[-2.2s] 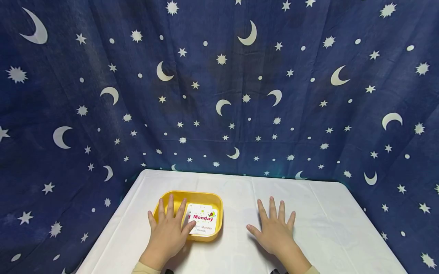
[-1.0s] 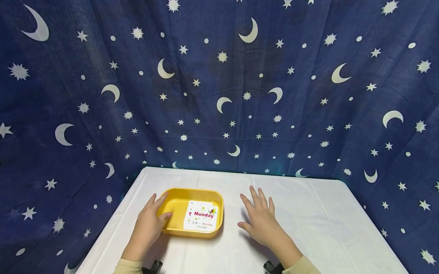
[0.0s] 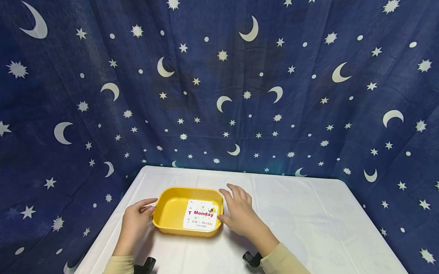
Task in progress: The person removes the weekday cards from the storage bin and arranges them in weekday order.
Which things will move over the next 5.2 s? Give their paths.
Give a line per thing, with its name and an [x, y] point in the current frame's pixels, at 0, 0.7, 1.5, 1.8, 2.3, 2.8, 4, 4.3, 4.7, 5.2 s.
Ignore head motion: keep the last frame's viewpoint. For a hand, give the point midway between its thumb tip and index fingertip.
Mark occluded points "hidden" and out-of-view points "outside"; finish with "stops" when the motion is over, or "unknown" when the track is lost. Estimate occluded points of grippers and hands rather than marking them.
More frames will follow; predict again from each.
right hand: [220, 205] [205, 209] [198, 212] [196, 215] [198, 217] [197, 217] [196, 215] [197, 213] [200, 204] [204, 204]

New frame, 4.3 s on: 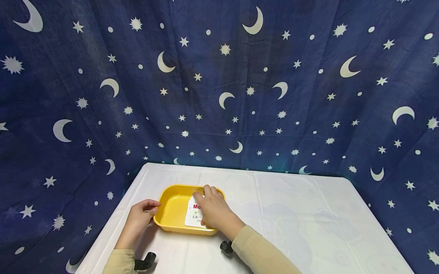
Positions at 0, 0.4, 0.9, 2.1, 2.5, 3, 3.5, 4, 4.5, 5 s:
Monday card: [199, 210] [200, 211] [200, 210] [206, 204] [212, 200] [221, 196] [231, 196] [241, 198] stops
right hand: [199, 211] [202, 203] [206, 203] [213, 194] [220, 189] [229, 185] [239, 186] [247, 188] [247, 190] [245, 192]

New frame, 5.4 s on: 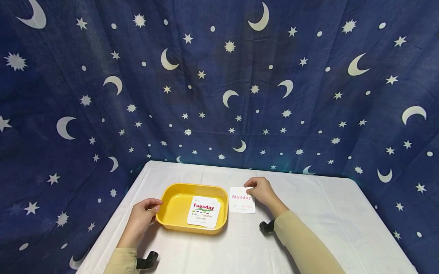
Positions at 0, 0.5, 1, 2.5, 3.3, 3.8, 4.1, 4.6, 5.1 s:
right hand: [248, 191] [248, 191] [248, 191] [246, 183] [235, 181] [228, 184] [223, 187] [215, 194] [207, 200]

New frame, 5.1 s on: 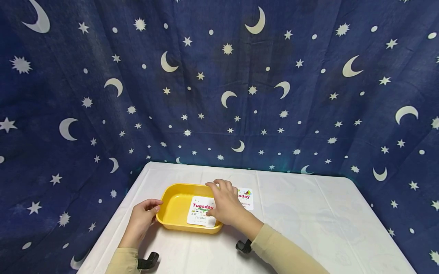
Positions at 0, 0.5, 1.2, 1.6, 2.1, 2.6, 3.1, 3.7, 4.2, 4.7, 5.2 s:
right hand: [207, 200] [200, 205] [200, 208] [200, 209] [201, 210] [200, 213] [200, 213] [199, 213] [201, 208] stops

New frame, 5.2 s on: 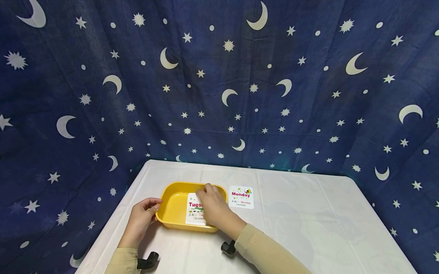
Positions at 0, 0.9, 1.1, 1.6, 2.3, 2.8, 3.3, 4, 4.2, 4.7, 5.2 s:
Tuesday card: [200, 209] [200, 208] [201, 208] [202, 207] [205, 205] [210, 202] [218, 198] [238, 196] [243, 196] [252, 197] [263, 199]
right hand: [201, 206] [206, 202] [207, 199] [208, 197] [213, 195] [219, 193] [228, 189] [249, 187] [254, 187] [264, 189] [272, 191]

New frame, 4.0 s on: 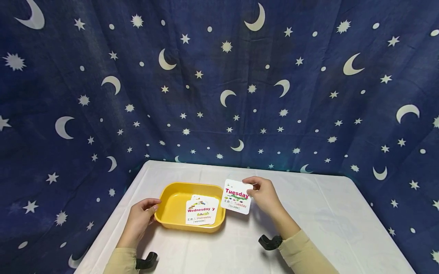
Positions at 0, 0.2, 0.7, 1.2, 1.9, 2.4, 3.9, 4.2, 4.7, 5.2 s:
Tuesday card: [237, 196] [241, 196] [251, 197] [262, 199] [268, 201] stops
right hand: [247, 187] [252, 188] [262, 189] [271, 191] [276, 193] [276, 193] [273, 194] [273, 193] [275, 192] [273, 187]

